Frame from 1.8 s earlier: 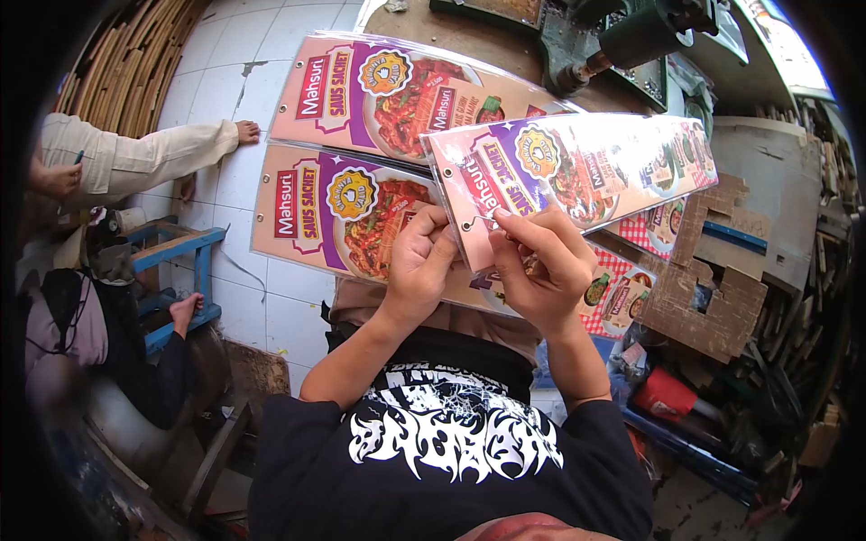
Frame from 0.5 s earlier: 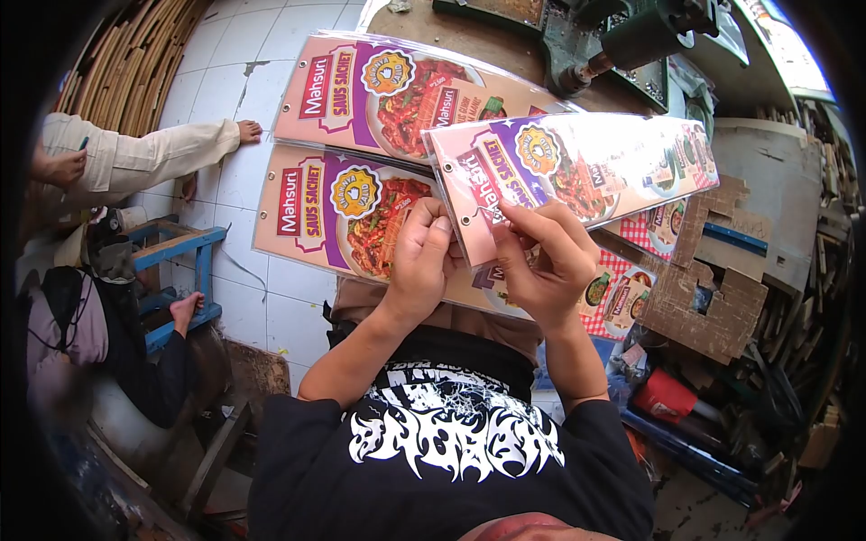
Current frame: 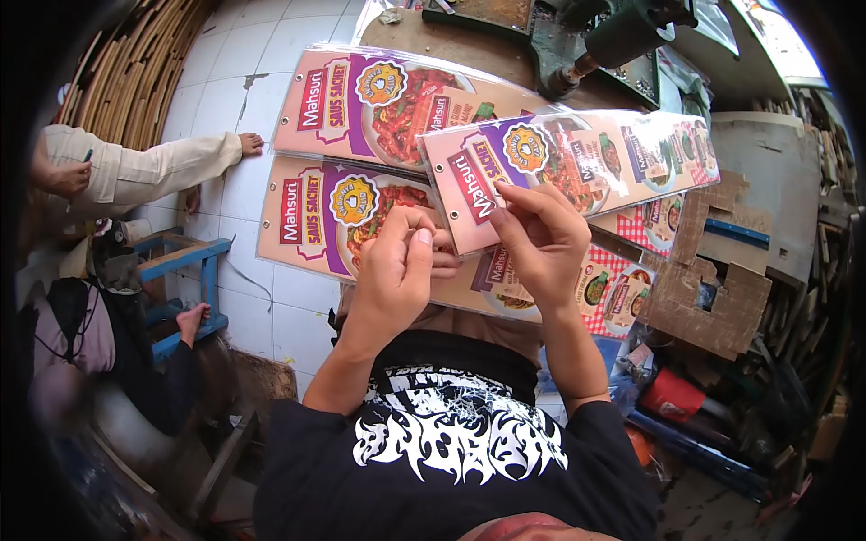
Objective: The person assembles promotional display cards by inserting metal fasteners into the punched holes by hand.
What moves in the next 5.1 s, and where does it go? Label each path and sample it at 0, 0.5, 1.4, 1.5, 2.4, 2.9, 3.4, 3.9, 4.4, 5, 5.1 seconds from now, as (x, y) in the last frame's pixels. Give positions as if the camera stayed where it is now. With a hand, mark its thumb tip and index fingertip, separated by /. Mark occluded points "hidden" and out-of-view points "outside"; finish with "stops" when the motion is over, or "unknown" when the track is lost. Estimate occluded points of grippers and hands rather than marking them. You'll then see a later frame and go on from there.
small metal pin: (495, 192) (505, 191) (513, 220) (495, 214) (466, 219) (481, 222) (471, 224) stops
left hand: (423, 230)/(432, 232) (335, 323)/(335, 311) (471, 230)/(467, 200) (471, 230)/(467, 200) (468, 247)/(469, 217) (467, 253)/(468, 225) (465, 252)/(461, 210) (465, 250)/(462, 204) (465, 250)/(461, 204) (438, 236)/(453, 210) (436, 233)/(457, 211)
right hand: (498, 214)/(501, 184) (501, 215)/(505, 186) (509, 228)/(518, 198) (497, 230)/(503, 204) (486, 237)/(480, 216) (491, 237)/(497, 214) (483, 241)/(485, 220) (477, 233)/(479, 219) (478, 232)/(485, 220) (480, 236)/(484, 221) (482, 240)/(487, 224)

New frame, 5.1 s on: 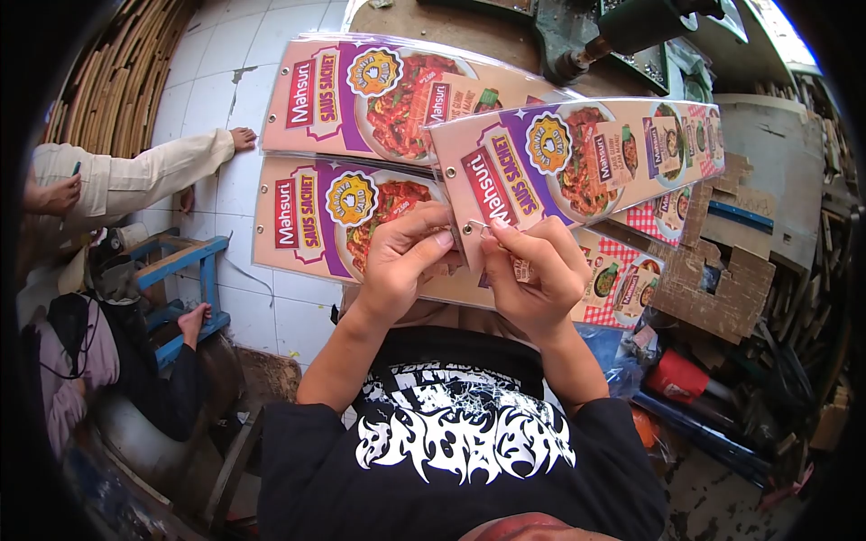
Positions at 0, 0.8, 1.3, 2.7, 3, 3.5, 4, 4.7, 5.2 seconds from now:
Mahsuri sauce display card: (594, 157) (592, 162) (591, 160) (595, 166) (596, 166) (598, 167) (597, 166) (604, 172) (602, 172)
small metal pin: (478, 223) (515, 230) (521, 228) (465, 189) (463, 190) (475, 194) (468, 194) (528, 205) (528, 212)
left hand: (442, 233)/(462, 207) (451, 219)/(450, 187) (419, 200)/(445, 176) (462, 230)/(445, 168) (458, 237)/(442, 173) (460, 242)/(444, 177) (459, 241)/(447, 180) (452, 218)/(458, 191) (450, 213)/(456, 192)
right hand: (491, 240)/(498, 225) (515, 242)/(532, 219) (519, 239)/(535, 217) (481, 214)/(485, 195) (477, 214)/(478, 197) (487, 214)/(494, 199) (479, 219)/(484, 202) (517, 225)/(529, 196) (522, 232)/(534, 202)

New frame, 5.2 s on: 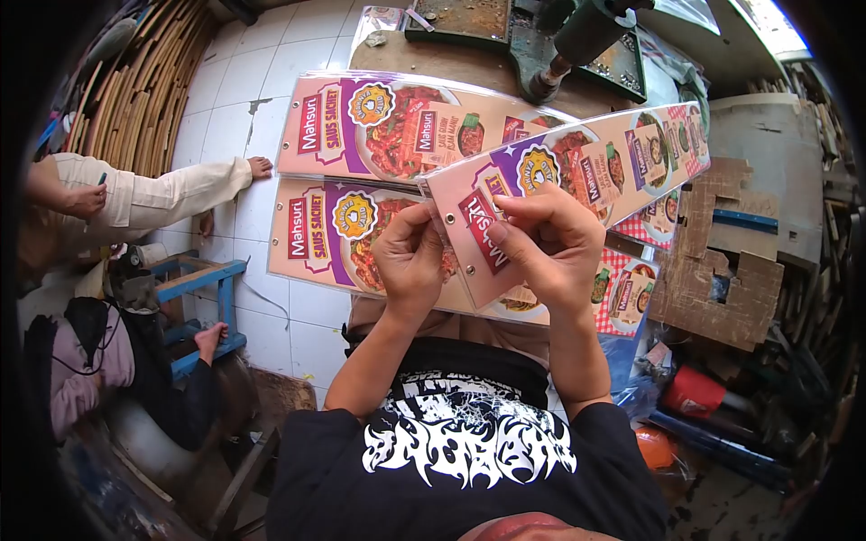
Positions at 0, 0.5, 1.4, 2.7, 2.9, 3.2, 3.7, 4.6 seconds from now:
Mahsuri sauce display card: (579, 179) (577, 177) (573, 177) (566, 178) (531, 181) (516, 179) (508, 150) (508, 150)
left hand: (435, 220)/(441, 202) (433, 219)/(438, 201) (427, 217)/(433, 205) (421, 219)/(409, 177) (318, 200)/(321, 153) (272, 134)/(291, 106) (280, 127)/(252, 99) (328, 185)/(295, 140)
right hand: (493, 230)/(500, 202) (489, 227)/(495, 202) (483, 221)/(488, 196) (644, 256)/(668, 236) (712, 285)/(722, 270) (716, 277)/(720, 271) (699, 254)/(703, 250) (690, 257)/(693, 254)

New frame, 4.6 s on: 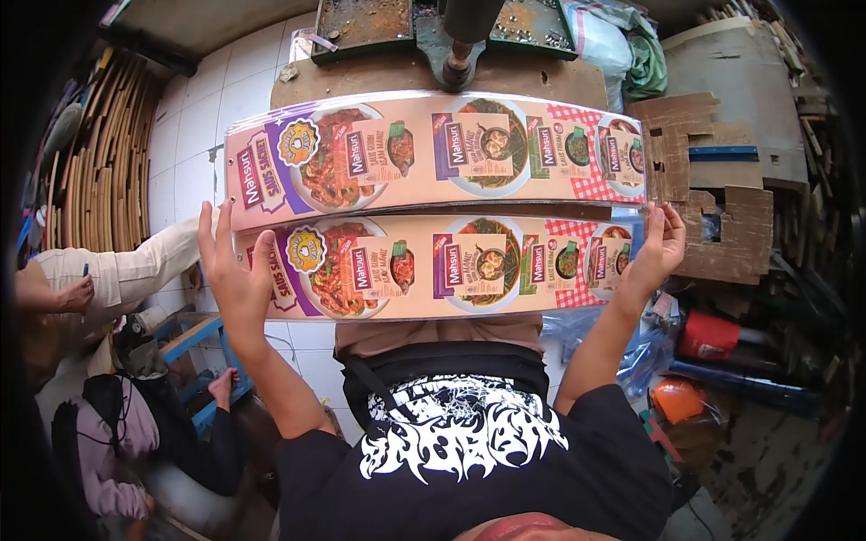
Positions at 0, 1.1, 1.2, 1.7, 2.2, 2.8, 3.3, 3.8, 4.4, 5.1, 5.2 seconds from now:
Mahsuri sauce display card: (430, 268) (427, 268) (428, 270) (426, 276) (423, 283) (472, 294) (504, 191) (444, 173) (425, 165) stops
small metal pin: hidden hidden hidden hidden hidden hidden hidden (419, 236) (366, 229) (360, 238) (359, 238)
left hand: (269, 232)/(228, 199) (239, 266)/(230, 255) (240, 267)/(232, 257) (238, 272)/(233, 260) (236, 276)/(228, 267) (253, 327)/(261, 289) (353, 278)/(343, 232) (378, 255)/(370, 221) (368, 258)/(361, 227) stops
right hand: (659, 209)/(662, 205) (649, 244)/(654, 240) (654, 246)/(659, 243) (673, 255)/(678, 250) (672, 252)/(678, 248) (730, 225)/(732, 219) (696, 200)/(704, 188) (428, 246)/(424, 225) (385, 244)/(369, 214) (382, 246)/(366, 224) (382, 249)/(367, 230)

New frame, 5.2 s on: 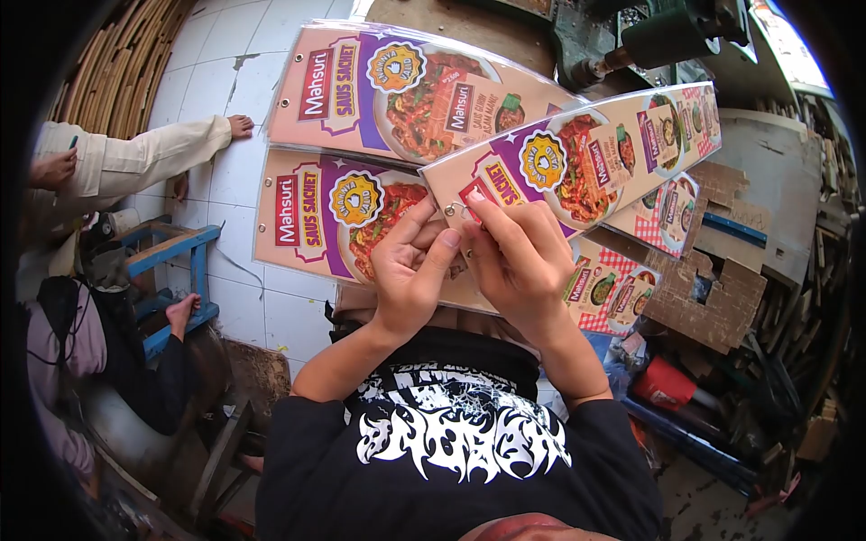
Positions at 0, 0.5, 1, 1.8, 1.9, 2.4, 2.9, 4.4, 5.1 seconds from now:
small metal pin: (459, 206) (458, 210) (457, 220) (467, 207) (464, 208) (487, 201) (520, 207) (473, 229) (477, 226)
left hand: (450, 235)/(442, 188) (450, 236)/(442, 190) (448, 241)/(442, 196) (443, 233)/(444, 196) (442, 231)/(446, 200) (434, 223)/(436, 215) (429, 227)/(433, 188) (463, 245)/(453, 194) (462, 243)/(457, 195)
right hand: (476, 225)/(479, 200) (476, 229)/(480, 211) (478, 235)/(475, 218) (483, 224)/(489, 209) (482, 223)/(485, 211) (484, 227)/(492, 200) (512, 223)/(525, 196) (493, 255)/(494, 224) (490, 241)/(496, 225)

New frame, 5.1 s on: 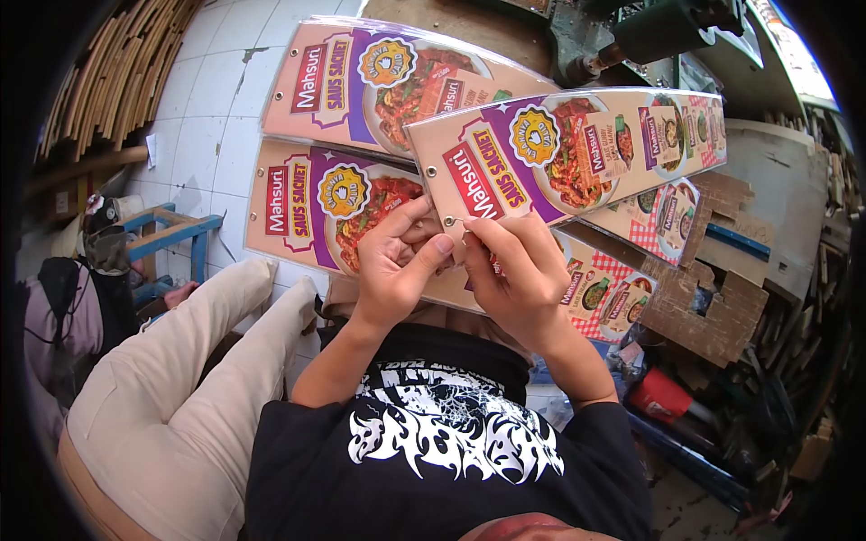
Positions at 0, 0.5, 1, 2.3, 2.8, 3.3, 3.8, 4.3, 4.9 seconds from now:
Mahsuri sauce display card: (583, 150) (583, 149) (583, 145) (580, 145) (584, 144) (586, 144) (551, 210) (536, 156) (526, 149)
small metal pin: (459, 220) (457, 217) (519, 222) (583, 218) (571, 221) (611, 233) hidden hidden hidden
left hand: (445, 238)/(443, 190) (443, 240)/(447, 202) (427, 222)/(433, 213) (416, 203)/(391, 161) (451, 214)/(416, 164) (435, 211)/(426, 163) (260, 168)/(282, 127) (248, 100)/(212, 67) (487, 136)/(488, 109)
right hand: (472, 237)/(477, 221) (473, 235)/(470, 217) (504, 234)/(516, 207) (582, 230)/(585, 211) (579, 231)/(576, 214) (614, 245)/(612, 229) (699, 304)/(700, 297) (686, 276)/(687, 270) (674, 272)/(675, 267)

